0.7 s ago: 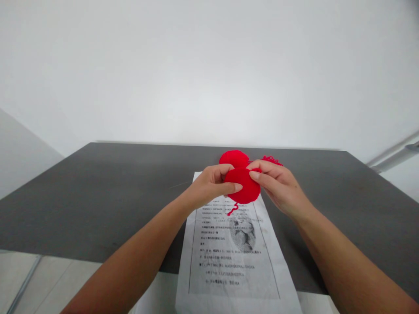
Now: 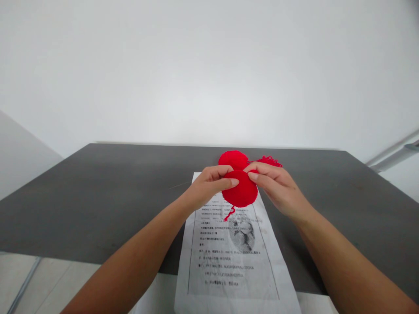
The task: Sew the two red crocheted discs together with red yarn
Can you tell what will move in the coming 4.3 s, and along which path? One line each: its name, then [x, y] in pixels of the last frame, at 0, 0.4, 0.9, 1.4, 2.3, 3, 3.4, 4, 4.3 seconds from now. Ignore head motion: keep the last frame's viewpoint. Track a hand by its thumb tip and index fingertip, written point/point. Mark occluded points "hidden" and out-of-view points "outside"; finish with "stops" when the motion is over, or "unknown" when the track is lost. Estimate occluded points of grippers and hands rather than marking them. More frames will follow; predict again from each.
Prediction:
left hand: [242, 182]/[235, 185] [243, 182]/[236, 185] [242, 179]/[232, 189] [241, 179]/[229, 190] [240, 182]/[227, 191] [242, 183]/[227, 192] [245, 185]/[231, 190] [240, 169]/[230, 180] [240, 174]/[233, 176]
right hand: [246, 174]/[242, 185] [246, 173]/[243, 183] [243, 174]/[243, 184] [243, 177]/[244, 182] [245, 177]/[245, 186] [244, 179]/[247, 186] [246, 177]/[249, 184] [242, 179]/[246, 183] [245, 173]/[247, 176]

